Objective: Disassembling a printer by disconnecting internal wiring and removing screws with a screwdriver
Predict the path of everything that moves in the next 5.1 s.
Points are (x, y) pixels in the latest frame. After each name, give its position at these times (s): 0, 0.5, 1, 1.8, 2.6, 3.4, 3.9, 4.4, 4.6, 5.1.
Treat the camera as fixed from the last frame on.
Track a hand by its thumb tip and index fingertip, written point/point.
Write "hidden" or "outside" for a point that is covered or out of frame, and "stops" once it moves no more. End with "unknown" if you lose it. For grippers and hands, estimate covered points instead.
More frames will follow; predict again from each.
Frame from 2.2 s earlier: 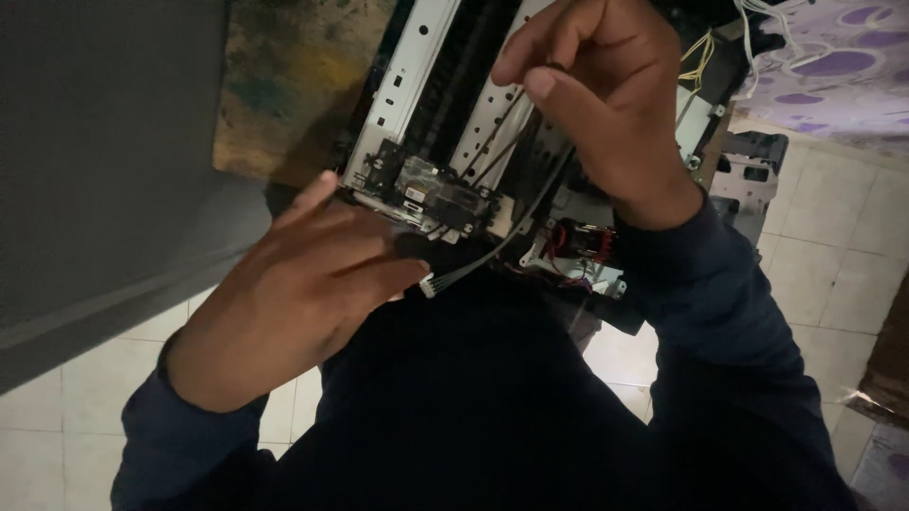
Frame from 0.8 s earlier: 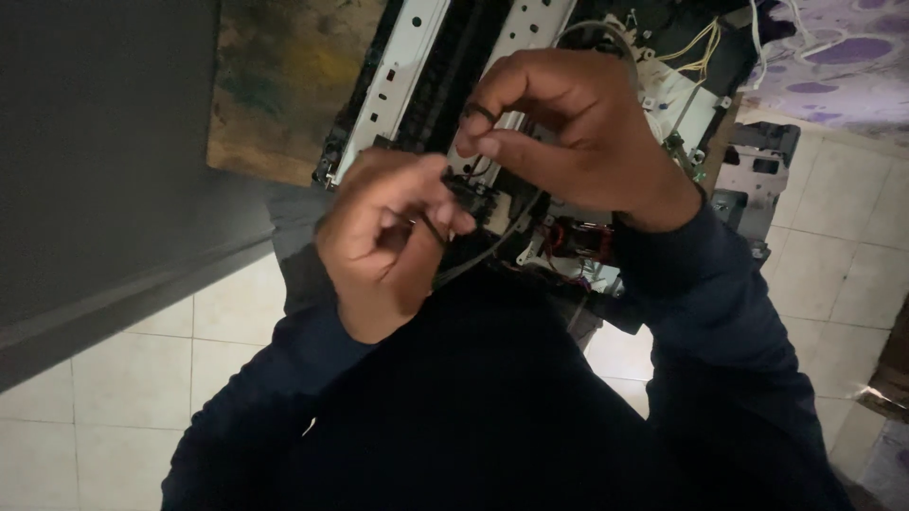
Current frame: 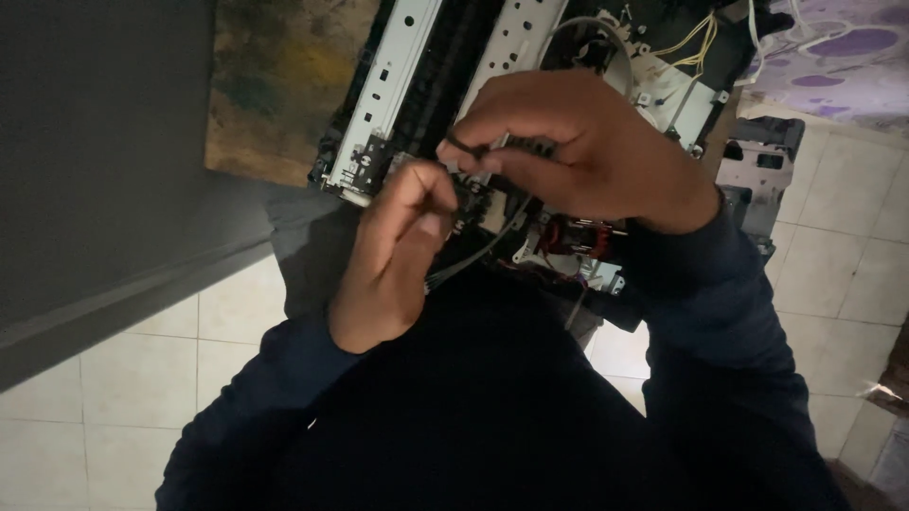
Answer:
black drive belt: (466, 150) (460, 144) (451, 144) (465, 173) (447, 171) (450, 183) (452, 188) (480, 164) stops
left hand: (432, 213)/(451, 213) (404, 184)/(442, 147) (415, 169)/(452, 114) (444, 162)/(453, 150) (441, 188)/(428, 201) (439, 177)/(417, 192) (442, 194)/(419, 211) (387, 287)/(365, 292) (375, 294)/(358, 293) (384, 281)/(362, 283)
right hand: (495, 166)/(450, 147) (485, 160)/(433, 111) (457, 163)/(476, 136) (451, 176)/(469, 162) (440, 137)/(444, 132) (446, 206)/(480, 181) (467, 189)/(486, 191) (521, 126)/(529, 130) (533, 125)/(540, 128) (515, 136)/(523, 150)

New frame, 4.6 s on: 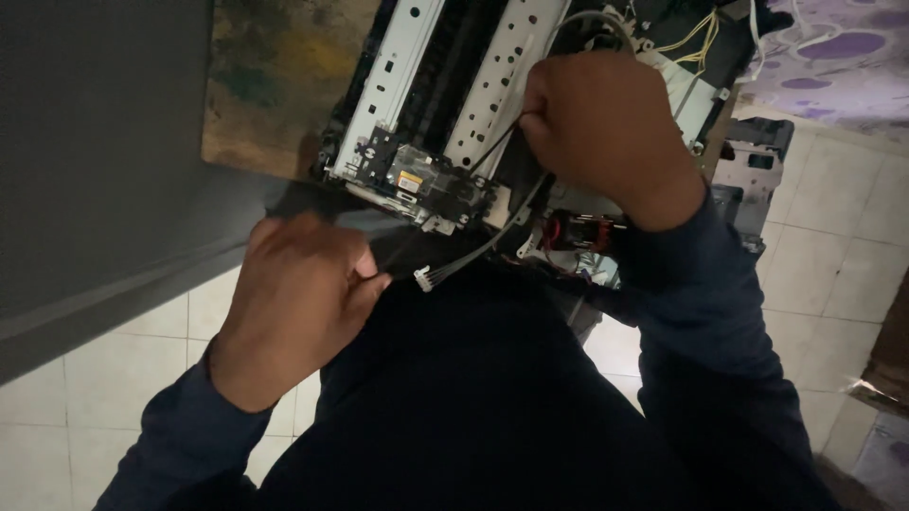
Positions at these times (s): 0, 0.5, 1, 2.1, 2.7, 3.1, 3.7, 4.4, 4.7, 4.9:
black drive belt: (489, 152) (489, 155) (468, 181) (470, 163) (478, 168) (471, 165) (459, 166) (474, 158) stops
left hand: (379, 288)/(362, 287) (391, 274)/(369, 275) (465, 186)/(446, 187) (463, 184)/(439, 91) (461, 167)/(477, 149) (465, 168)/(458, 166) (460, 185)/(454, 167) (411, 242)/(416, 243) (402, 246)/(410, 244) (405, 243)/(409, 246)
right hand: (537, 118)/(545, 121) (523, 128)/(532, 141) (477, 204)/(485, 195) (456, 155)/(453, 159) (471, 145)/(486, 152) (475, 130)/(472, 142) (468, 155)/(464, 168) (477, 133)/(480, 138) (479, 128)/(482, 135) (479, 124)/(480, 128)

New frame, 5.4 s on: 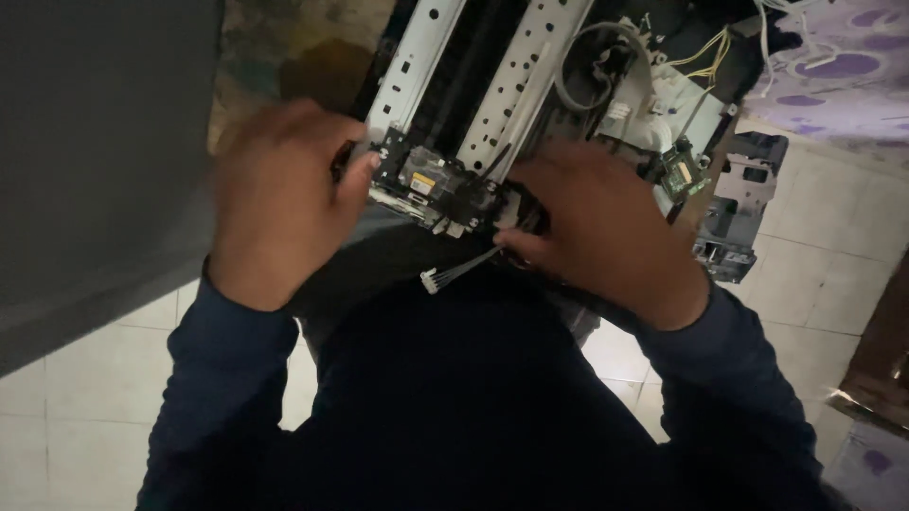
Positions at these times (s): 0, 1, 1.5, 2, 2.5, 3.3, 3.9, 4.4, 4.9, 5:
black printhead carriage: (436, 180) (435, 183) (436, 183) (434, 183) (439, 180) (440, 188) (447, 161) (452, 134) stops
left hand: (371, 160)/(362, 136) (366, 159)/(386, 145) (367, 154)/(385, 147) (376, 135)/(384, 133) (381, 128)/(390, 136) (385, 132)/(392, 142) (387, 111)/(400, 103) (397, 84)/(404, 75) stops
right hand: (502, 242)/(509, 175) (475, 239)/(494, 191) (475, 238)/(496, 192) (474, 235)/(497, 186) (476, 233)/(497, 184) (479, 244)/(494, 183) (487, 214)/(513, 185) (488, 189)/(513, 152) (493, 188)/(510, 145) (492, 194)/(509, 144)

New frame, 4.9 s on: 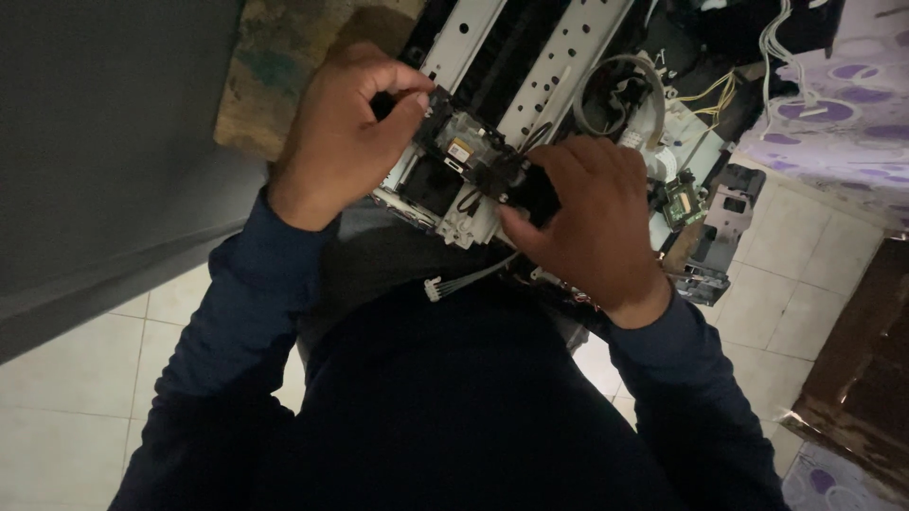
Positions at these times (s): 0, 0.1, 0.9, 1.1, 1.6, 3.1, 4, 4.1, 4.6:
open printer chassis: (572, 99) (572, 99) (572, 99) (572, 99) (572, 99) (572, 99) (572, 99) (572, 102) (623, 106)
red and black screwdriver: hidden hidden hidden hidden hidden hidden (834, 297) (817, 301) (735, 334)
left hand: (422, 93)/(429, 88) (421, 96)/(430, 89) (428, 95)/(437, 84) (429, 93)/(434, 79) (415, 95)/(427, 80) (314, 78)/(340, 85) (313, 130)/(337, 115) (313, 167)/(342, 131) (403, 235)/(424, 221)
right hand: (505, 204)/(526, 164) (503, 209)/(525, 162) (511, 204)/(534, 158) (511, 202)/(536, 158) (504, 204)/(537, 155) (627, 281)/(639, 237) (793, 332)/(804, 286) (755, 331)/(784, 295) (693, 331)/(710, 324)

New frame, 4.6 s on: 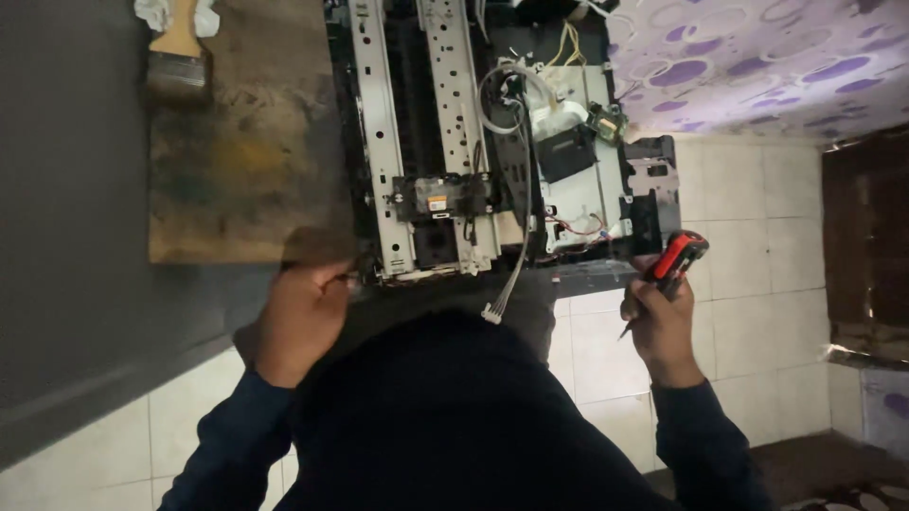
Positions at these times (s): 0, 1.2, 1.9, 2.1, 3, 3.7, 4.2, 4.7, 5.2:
open printer chassis: (490, 121) (531, 153) (561, 173) (547, 171) (539, 178) (514, 150) (530, 151) (563, 167) (531, 181)
red and black screwdriver: (668, 270) (665, 302) (712, 263) (712, 221) (579, 363) (641, 279) (659, 264) (704, 246) (692, 175)
left hand: (336, 287)/(354, 270) (310, 120)/(314, 74) (351, 213)/(362, 162) (341, 278)/(355, 220) (368, 1)/(421, 4) (347, 52)/(362, 48) (378, 77)/(390, 64) (399, 141)/(399, 155) (380, 273)/(380, 266)
right hand: (632, 282)/(644, 270) (629, 309)/(643, 300) (684, 282)/(682, 267) (693, 245)/(685, 228) (561, 381)/(573, 369) (611, 295)/(624, 281) (627, 273)/(644, 269) (668, 255)/(681, 253) (659, 198)/(669, 192)

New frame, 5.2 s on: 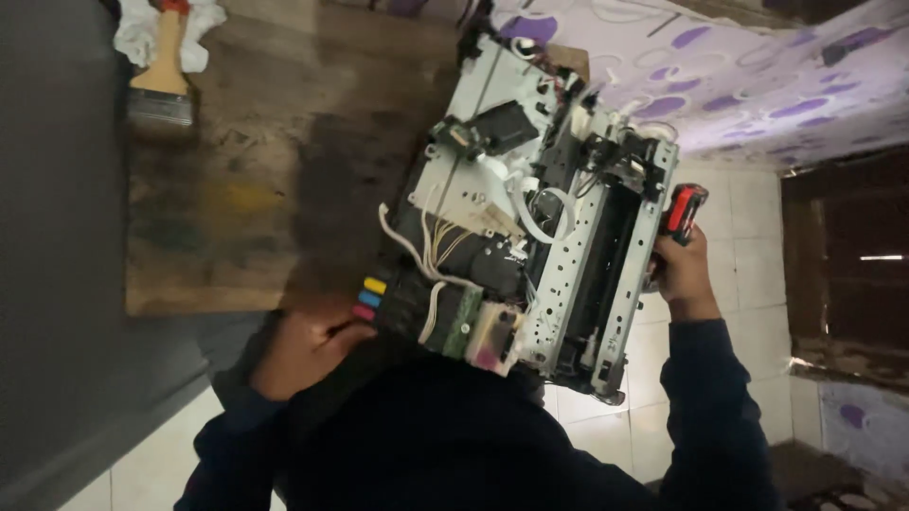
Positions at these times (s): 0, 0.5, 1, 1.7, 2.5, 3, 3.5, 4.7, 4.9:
open printer chassis: (528, 227) (441, 174) (436, 157) (430, 164) stops
red and black screwdriver: (680, 220) (601, 109) (598, 97) (683, 177) (609, 261) (598, 240) (606, 251) (648, 231) (657, 256)
left hand: (377, 325)/(377, 317) (308, 325)/(307, 335) (294, 324)/(308, 313) (214, 299)/(226, 285) (564, 372)/(554, 262) (577, 375)/(555, 262) (560, 371)/(556, 267) (545, 328)/(563, 343) (545, 337)/(560, 353)
right hand: (649, 240)/(659, 235) (582, 147)/(590, 132) (577, 139)/(582, 122) (644, 209)/(662, 162) (558, 272)/(620, 234) (552, 261)/(615, 218) (557, 262)/(623, 227) (645, 254)/(630, 207) (647, 286)/(642, 223)

